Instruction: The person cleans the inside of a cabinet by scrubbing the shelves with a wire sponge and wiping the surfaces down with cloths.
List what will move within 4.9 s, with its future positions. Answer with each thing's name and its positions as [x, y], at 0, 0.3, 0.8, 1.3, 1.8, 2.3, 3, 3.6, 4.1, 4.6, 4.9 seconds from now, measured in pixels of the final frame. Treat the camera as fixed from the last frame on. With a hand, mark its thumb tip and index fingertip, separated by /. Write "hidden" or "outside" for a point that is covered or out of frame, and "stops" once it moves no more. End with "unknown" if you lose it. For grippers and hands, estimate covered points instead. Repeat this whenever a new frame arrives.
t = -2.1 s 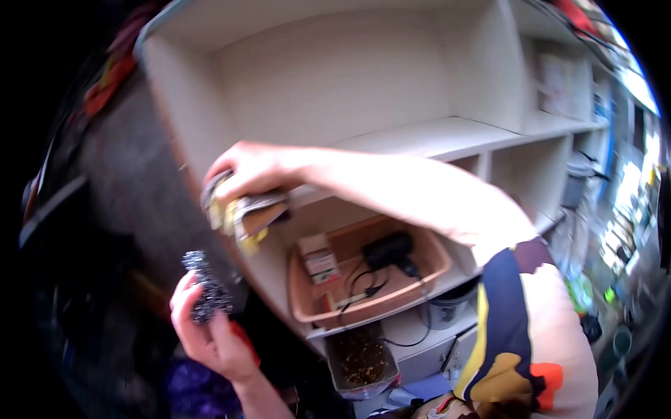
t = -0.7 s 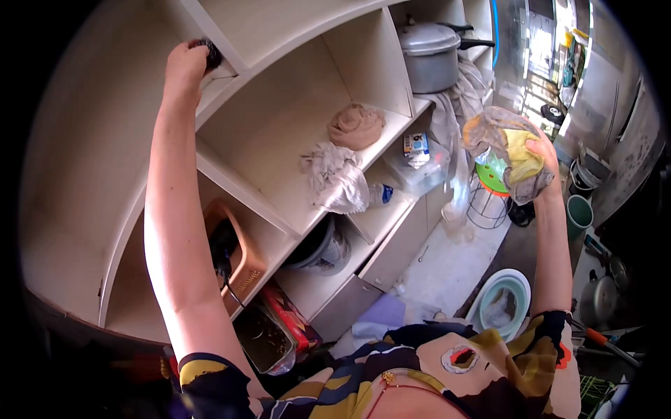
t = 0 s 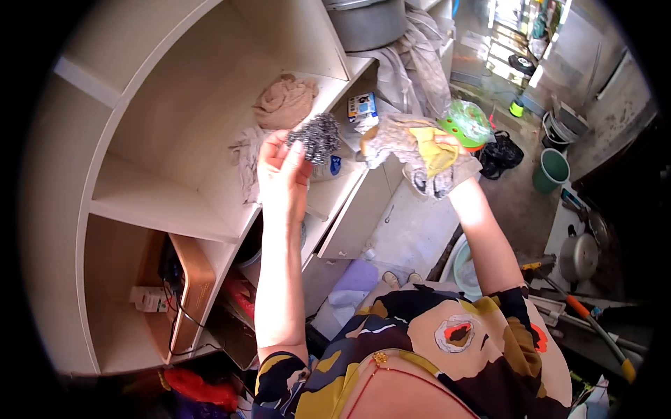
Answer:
steel wire sponge: [316, 137] [382, 170] [423, 162] [475, 118] hidden hidden hidden hidden hidden hidden hidden
yellow and gray cloth bundle: [421, 154] [412, 186] [432, 188] [482, 128] [477, 111] [474, 121] [474, 121] hidden hidden hidden hidden
fluffy beige towel: [286, 102] [286, 102] [286, 102] [286, 102] [284, 106] [281, 111] [262, 68] [220, 261] [266, 391] [259, 373] [256, 367]
left hand: [298, 144]/[287, 130] [384, 188]/[381, 170] [413, 192]/[423, 156] [328, 82]/[320, 69] [294, 89]/[281, 86] [292, 97]/[275, 87] [222, 71]/[218, 67] [264, 295]/[211, 288] [240, 412]/[227, 395] [253, 386]/[235, 373] [258, 372]/[236, 374]
right hand: [439, 135]/[405, 120] [410, 164]/[392, 157] [425, 174]/[425, 159] [479, 123]/[481, 116] [474, 116]/[479, 104] [475, 175]/[472, 172] [361, 86]/[330, 95] [234, 298]/[190, 274] [253, 353]/[235, 356] [240, 377]/[232, 377] [238, 372]/[233, 375]

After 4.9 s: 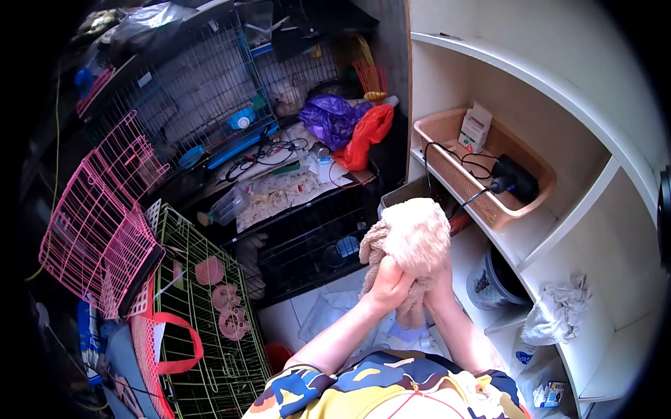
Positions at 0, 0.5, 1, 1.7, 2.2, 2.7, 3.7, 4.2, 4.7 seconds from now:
fluffy beige towel: [409, 251] [387, 266] [400, 269] [381, 273] [427, 276] [476, 244] [523, 70] outside outside
left hand: [412, 265]/[417, 240] [383, 242]/[392, 219] [362, 248]/[382, 224] [385, 251]/[396, 216] [428, 281]/[421, 257] [472, 287]/[477, 258] [417, 29]/[415, 13] [415, 21]/[410, 9] [414, 20]/[407, 2]
right hand: [421, 246]/[414, 230] [452, 258]/[389, 219] [425, 231]/[367, 219] [410, 279]/[433, 223] [432, 263]/[442, 235] [496, 233]/[486, 217] [550, 23]/[530, 19] outside outside

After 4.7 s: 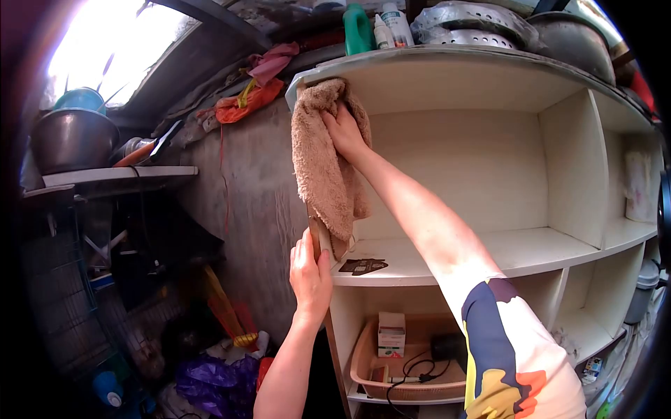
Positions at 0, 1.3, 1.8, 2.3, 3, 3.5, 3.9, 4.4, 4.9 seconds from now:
fluffy beige towel: [327, 162] [352, 219] [340, 240] [351, 220] [462, 117] [579, 122] [520, 108] [348, 134] [523, 132]
left hand: [323, 253]/[311, 227] [321, 252]/[310, 228] [314, 255]/[312, 232] [336, 241]/[325, 211] [330, 257]/[338, 243] stops
right hand: [320, 109]/[327, 95] [339, 195]/[334, 193] [336, 260]/[337, 249] [350, 227]/[344, 213] [460, 79]/[441, 64] [569, 94]/[575, 79] [514, 80]/[525, 80] [355, 104]/[363, 89] [517, 100]/[517, 93]

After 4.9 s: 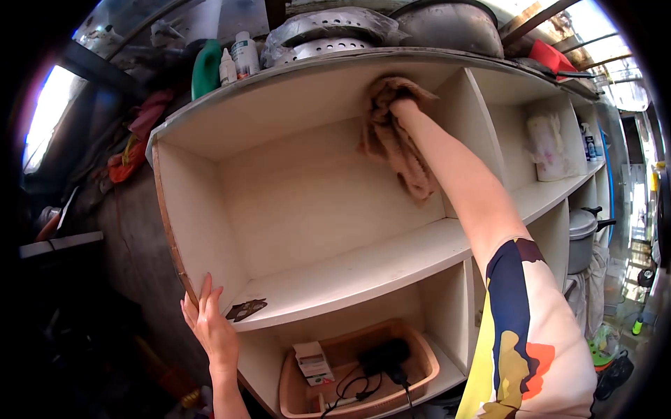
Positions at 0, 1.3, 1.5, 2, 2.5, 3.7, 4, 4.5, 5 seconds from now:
fluffy beige towel: [396, 131] [246, 195] [263, 243] [269, 226] [377, 176] [387, 194] [367, 146] [434, 131] [438, 114]
right hand: [385, 100]/[386, 93] [222, 195]/[217, 187] [259, 256]/[244, 250] [252, 201]/[240, 199] [379, 139]/[369, 120] [367, 183]/[365, 181] [353, 140]/[352, 141] [422, 112]/[421, 111] [413, 93]/[406, 88]

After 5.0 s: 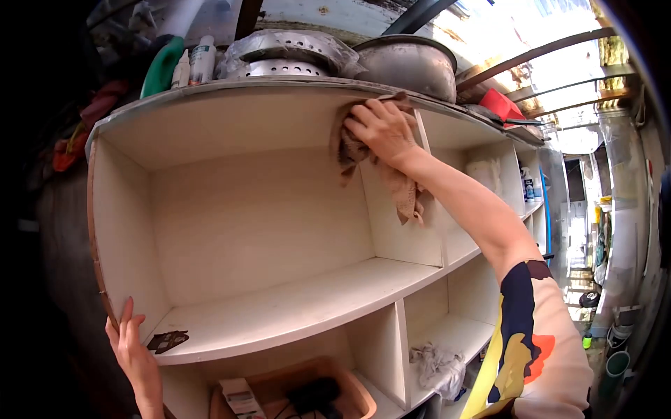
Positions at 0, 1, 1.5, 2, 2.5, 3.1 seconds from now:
fluffy beige towel: [380, 152] [395, 240] [363, 193] [372, 252] [243, 288] [193, 313]
left hand: [133, 343]/[136, 324] [126, 342]/[135, 317] [131, 347]/[136, 318] [134, 343]/[142, 316] [134, 338]/[139, 317] [134, 338]/[135, 307]
right hand: [358, 128]/[352, 123] [399, 241]/[374, 231] [358, 185]/[342, 168] [368, 252]/[354, 241] [222, 287]/[225, 279] [164, 316]/[155, 310]

